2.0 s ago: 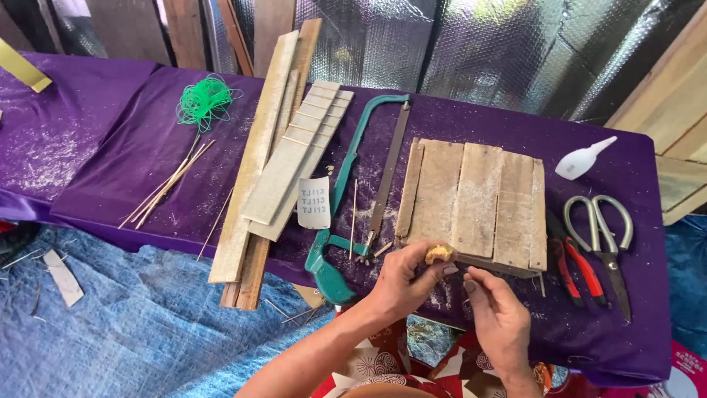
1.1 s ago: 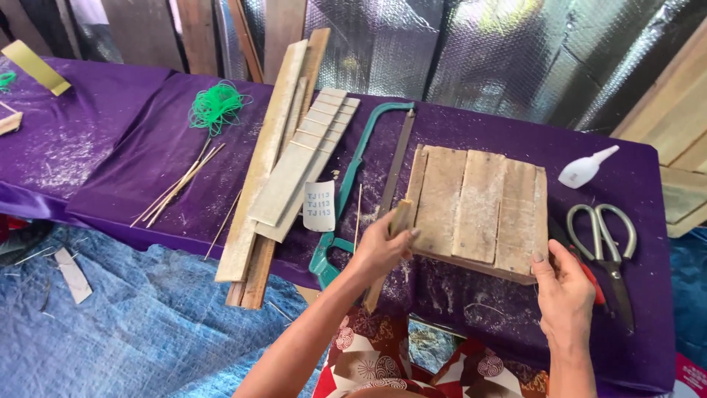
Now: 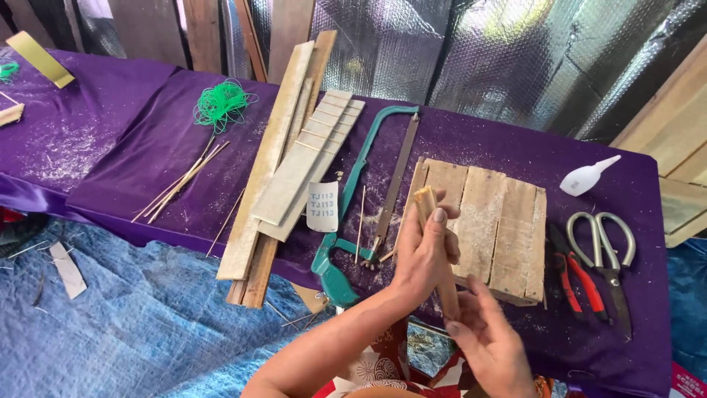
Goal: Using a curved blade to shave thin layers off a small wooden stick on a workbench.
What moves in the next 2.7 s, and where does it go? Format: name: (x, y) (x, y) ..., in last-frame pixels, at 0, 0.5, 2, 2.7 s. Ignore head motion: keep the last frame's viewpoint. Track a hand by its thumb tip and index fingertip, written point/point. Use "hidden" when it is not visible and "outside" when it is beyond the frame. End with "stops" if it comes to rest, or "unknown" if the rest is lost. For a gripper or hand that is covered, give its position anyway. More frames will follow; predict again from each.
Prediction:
wide split bamboo piece: (439, 254) (490, 226) (498, 230) (498, 230)
left hand: (441, 211)/(446, 194) (437, 269)/(436, 244) (164, 165)/(187, 184) (190, 147)/(181, 140)
right hand: (451, 329)/(470, 281) (510, 272)/(507, 255) (522, 310)/(524, 298) (538, 310)/(538, 296)

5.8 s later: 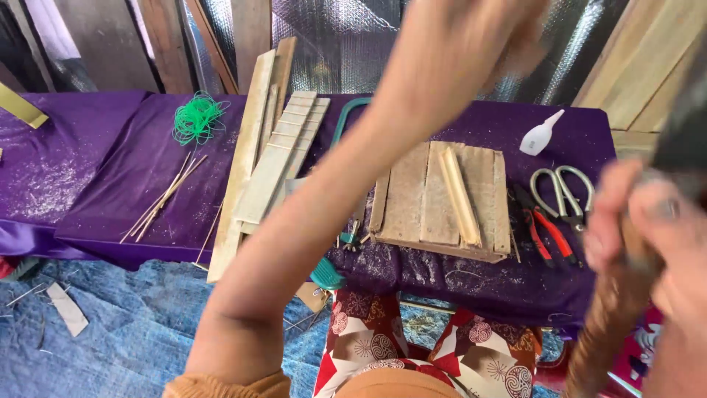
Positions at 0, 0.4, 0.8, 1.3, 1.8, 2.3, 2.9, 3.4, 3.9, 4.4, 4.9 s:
curved billhook knife with wooden handle: (668, 177) (668, 280) (568, 208) (546, 207) (561, 201) (516, 222) (511, 221) (501, 223) (500, 219) (486, 229) (428, 250)
wide split bamboo piece: (460, 197) (460, 197) (462, 166) (445, 183) (458, 215) (466, 221) (466, 218) (457, 214) (460, 216) (452, 218) (432, 227)
left hand: (503, 36)/(493, 88) (473, 180)/(432, 195) (461, 179)/(449, 174) (449, 196)/(454, 182) (452, 217)/(461, 204) (446, 225)/(469, 198) (440, 229)/(467, 196) (454, 208)/(468, 195) (463, 210)/(469, 201) (456, 211)/(463, 205) (453, 239)/(457, 218)
right hand: (644, 198)/(599, 207) (617, 347)/(594, 327) (550, 306)/(555, 241) (584, 255)/(508, 242) (550, 259)/(511, 233) (468, 255)/(476, 189) (461, 250)/(473, 189) (449, 256)/(461, 186) (450, 254)/(462, 190) (446, 254)/(459, 198) (422, 260)/(435, 194)

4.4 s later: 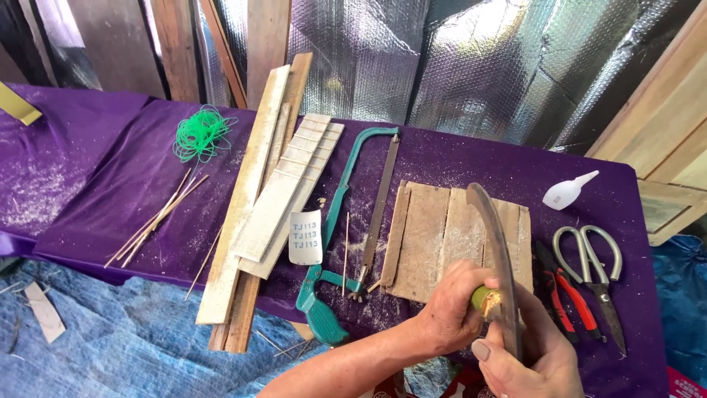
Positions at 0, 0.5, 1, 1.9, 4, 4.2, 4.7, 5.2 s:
curved billhook knife with wooden handle: (507, 290) (467, 304) (532, 301) (549, 294) (539, 301) (524, 302) (498, 297) (521, 301)
wide split bamboo piece: (485, 300) (463, 307) (500, 302) (495, 304) (499, 301) (491, 304) (489, 307) (505, 304)
left hand: (493, 297)/(500, 288) (489, 333)/(489, 298) (511, 306)/(513, 283) (457, 313)/(452, 255) (453, 314)/(450, 258) (452, 315)/(448, 259) (497, 337)/(489, 295) (509, 328)/(510, 291)
right hand: (478, 346)/(494, 276) (452, 354)/(469, 272) (506, 355)/(508, 298) (509, 353)/(521, 280) (504, 348)/(518, 315) (491, 341)/(504, 278) (479, 339)/(497, 284) (493, 345)/(502, 282)

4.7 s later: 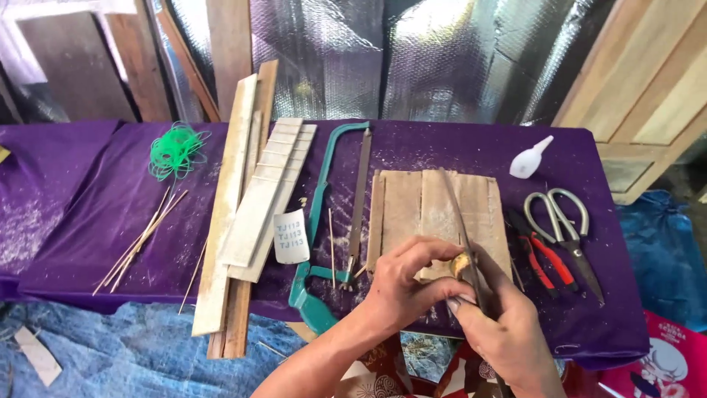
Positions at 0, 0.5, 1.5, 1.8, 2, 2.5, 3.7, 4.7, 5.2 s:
curved billhook knife with wooden handle: (471, 260) (491, 259) (493, 263) (495, 265) (533, 271) (499, 263) (508, 255) (458, 271) (445, 269)
wide split bamboo piece: (458, 266) (473, 262) (477, 269) (472, 270) (493, 272) (485, 266) (366, 220) (329, 245) (329, 245)
narrow bamboo stick: hidden hidden hidden hidden hidden hidden (531, 228) (496, 230) (410, 208)
left hand: (469, 292)/(457, 255) (479, 282)/(477, 249) (487, 289)/(475, 261) (477, 289)/(469, 258) (435, 263)/(438, 252) (408, 249)/(410, 240) (379, 221)/(387, 217) (449, 226)/(447, 202) (417, 228)/(418, 209)
right hand: (457, 301)/(470, 248) (471, 303)/(473, 245) (472, 303)/(471, 257) (475, 302)/(474, 265) (497, 314)/(500, 270) (470, 303)/(474, 305) (487, 282)/(494, 276) (440, 304)/(445, 298) (439, 301)/(424, 274)

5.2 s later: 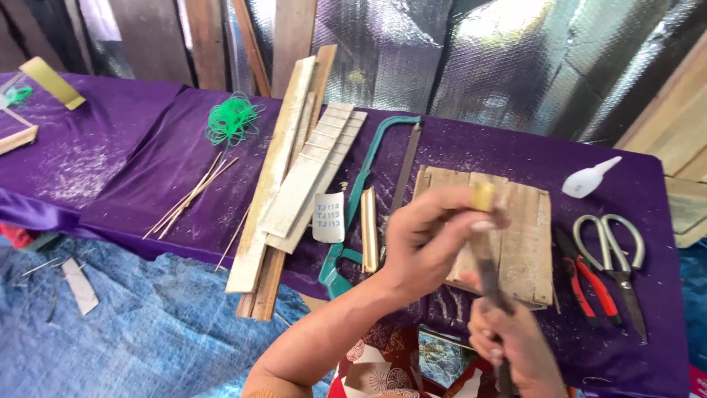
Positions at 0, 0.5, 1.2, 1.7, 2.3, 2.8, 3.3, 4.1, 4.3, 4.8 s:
curved billhook knife with wooden handle: (487, 274) (570, 285) (526, 309) (542, 306) (648, 308) (521, 319) (524, 319) (519, 297) (524, 295) (508, 300)
narrow bamboo stick: (482, 201) (490, 314) (488, 303) (460, 303) (371, 237) (452, 276) (495, 298) (479, 277) (480, 278) (487, 279)
thin bamboo sliver: hidden hidden hidden (496, 308) (565, 324) hidden hidden hidden hidden hidden
left hand: (484, 223)/(491, 203) (477, 316)/(494, 311) (490, 316)/(489, 303) (464, 289)/(462, 286) (355, 210)/(360, 203) (450, 263)/(453, 252) (492, 294)/(491, 284) (476, 265)/(478, 257) (478, 269)/(476, 259) (486, 277)/(481, 268)
right hand: (478, 305)/(462, 276) (596, 305)/(534, 276) (547, 352)/(506, 290) (557, 360)/(523, 320) (660, 397)/(628, 357) (538, 348)/(495, 296) (546, 340)/(496, 305) (535, 324)/(504, 301) (542, 325)/(505, 287) (527, 324)/(488, 291)

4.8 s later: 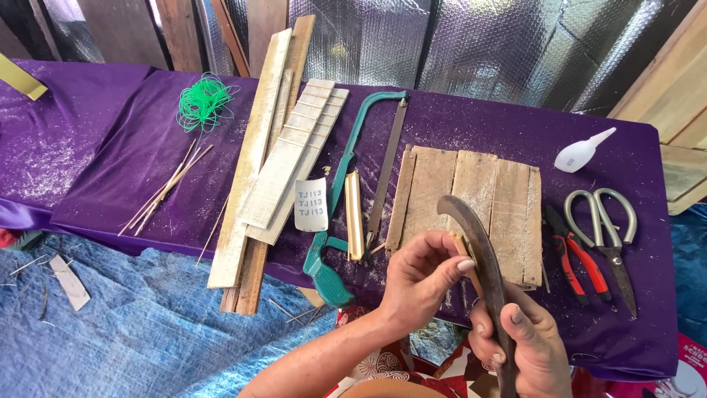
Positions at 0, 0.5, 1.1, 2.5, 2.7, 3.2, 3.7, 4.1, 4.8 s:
curved billhook knife with wooden handle: (492, 284) (491, 284) (525, 277) (513, 291) (513, 293) (508, 295) (508, 298) (520, 301) (541, 266)
narrow bamboo stick: (468, 265) (465, 264) (446, 238) (488, 290) (489, 291) (487, 293) (490, 301) (499, 302) (502, 250)
left hand: (467, 264)/(462, 254) (462, 262)/(454, 253) (442, 252)/(449, 234) (492, 290)/(488, 284) (490, 292)/(486, 285) (487, 292)/(485, 287) (489, 299)/(491, 292) (496, 301)/(502, 295) (488, 254)/(497, 250)
right hand: (509, 309)/(472, 275) (510, 309)/(471, 264) (547, 313)/(505, 268) (532, 346)/(505, 279) (529, 348)/(506, 278) (521, 351)/(492, 287) (527, 357)/(509, 299) (546, 364)/(525, 305) (552, 309)/(533, 262)

